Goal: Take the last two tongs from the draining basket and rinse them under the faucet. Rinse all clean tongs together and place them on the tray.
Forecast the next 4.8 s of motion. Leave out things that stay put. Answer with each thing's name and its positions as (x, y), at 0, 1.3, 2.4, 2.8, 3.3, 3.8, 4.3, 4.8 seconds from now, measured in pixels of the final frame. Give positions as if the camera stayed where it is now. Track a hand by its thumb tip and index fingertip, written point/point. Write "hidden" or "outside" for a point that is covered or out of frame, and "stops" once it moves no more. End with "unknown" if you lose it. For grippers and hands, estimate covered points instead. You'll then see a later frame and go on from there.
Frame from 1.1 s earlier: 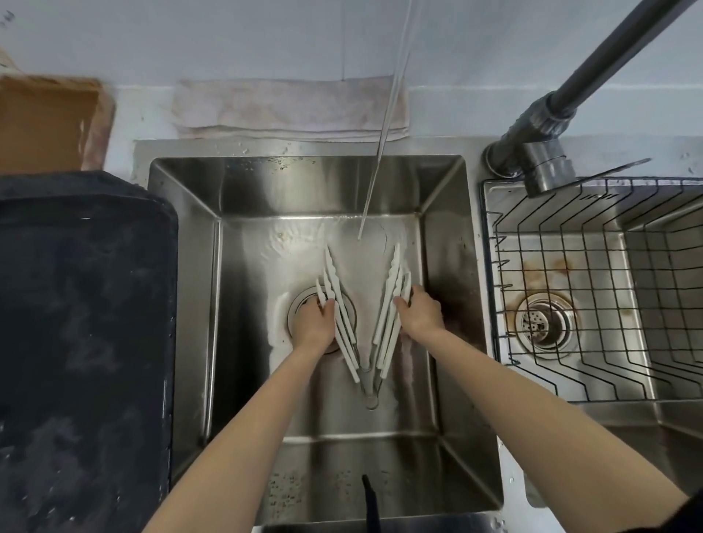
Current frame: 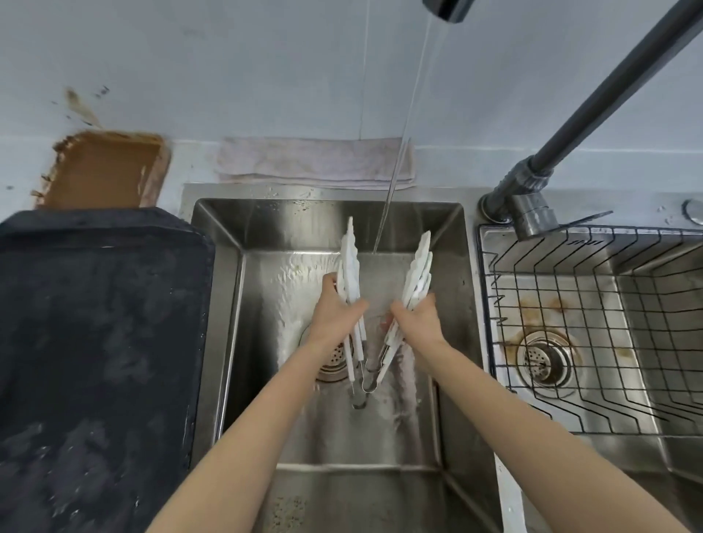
bunch of white tongs: (376, 308) (411, 260) (386, 247) (393, 260) (412, 260) (400, 269) (391, 261) (396, 252)
left hand: (370, 293)/(355, 273) (386, 191)/(384, 205) (339, 202)/(335, 176) (375, 198)/(372, 189) (413, 162)/(390, 155) (383, 234)/(380, 237) (381, 226)/(372, 236) (380, 251)/(379, 275)
right hand: (397, 304)/(408, 292) (423, 262)/(431, 243) (389, 182)/(381, 160) (420, 219)/(422, 200) (457, 215)/(469, 204) (440, 215)/(446, 204) (399, 258)/(412, 256) (405, 234)/(415, 242)

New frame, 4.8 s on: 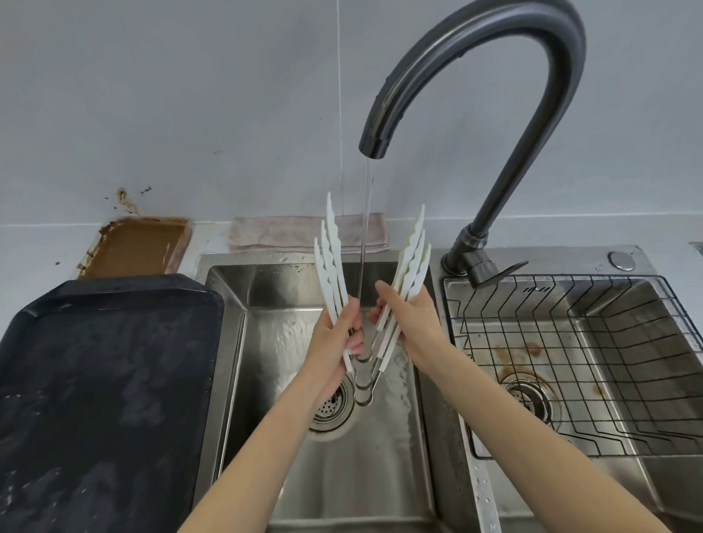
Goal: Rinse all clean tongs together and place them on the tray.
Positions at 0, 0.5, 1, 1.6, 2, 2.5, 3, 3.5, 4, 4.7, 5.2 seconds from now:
bunch of white tongs: (369, 299) (354, 300) (354, 301) (354, 311) (356, 335) (354, 332) (315, 340) (173, 376) (134, 391) stops
left hand: (357, 298)/(355, 317) (339, 298)/(342, 318) (336, 296)/(340, 318) (333, 300)/(344, 318) (343, 318)/(346, 341) (341, 330)/(351, 339) (298, 336)/(304, 348) (164, 371)/(171, 375) (122, 387)/(123, 405) (119, 387)/(88, 378) (100, 372)/(68, 350)
right hand: (376, 285)/(383, 291) (492, 307)/(491, 304) (501, 262)/(498, 259) (415, 286)/(455, 264) (363, 325)/(365, 341) (363, 333)/(364, 340) (322, 339)/(325, 347) (190, 372)/(200, 380) (143, 391)/(183, 379) (163, 384)/(192, 352) (171, 361)/(197, 318)

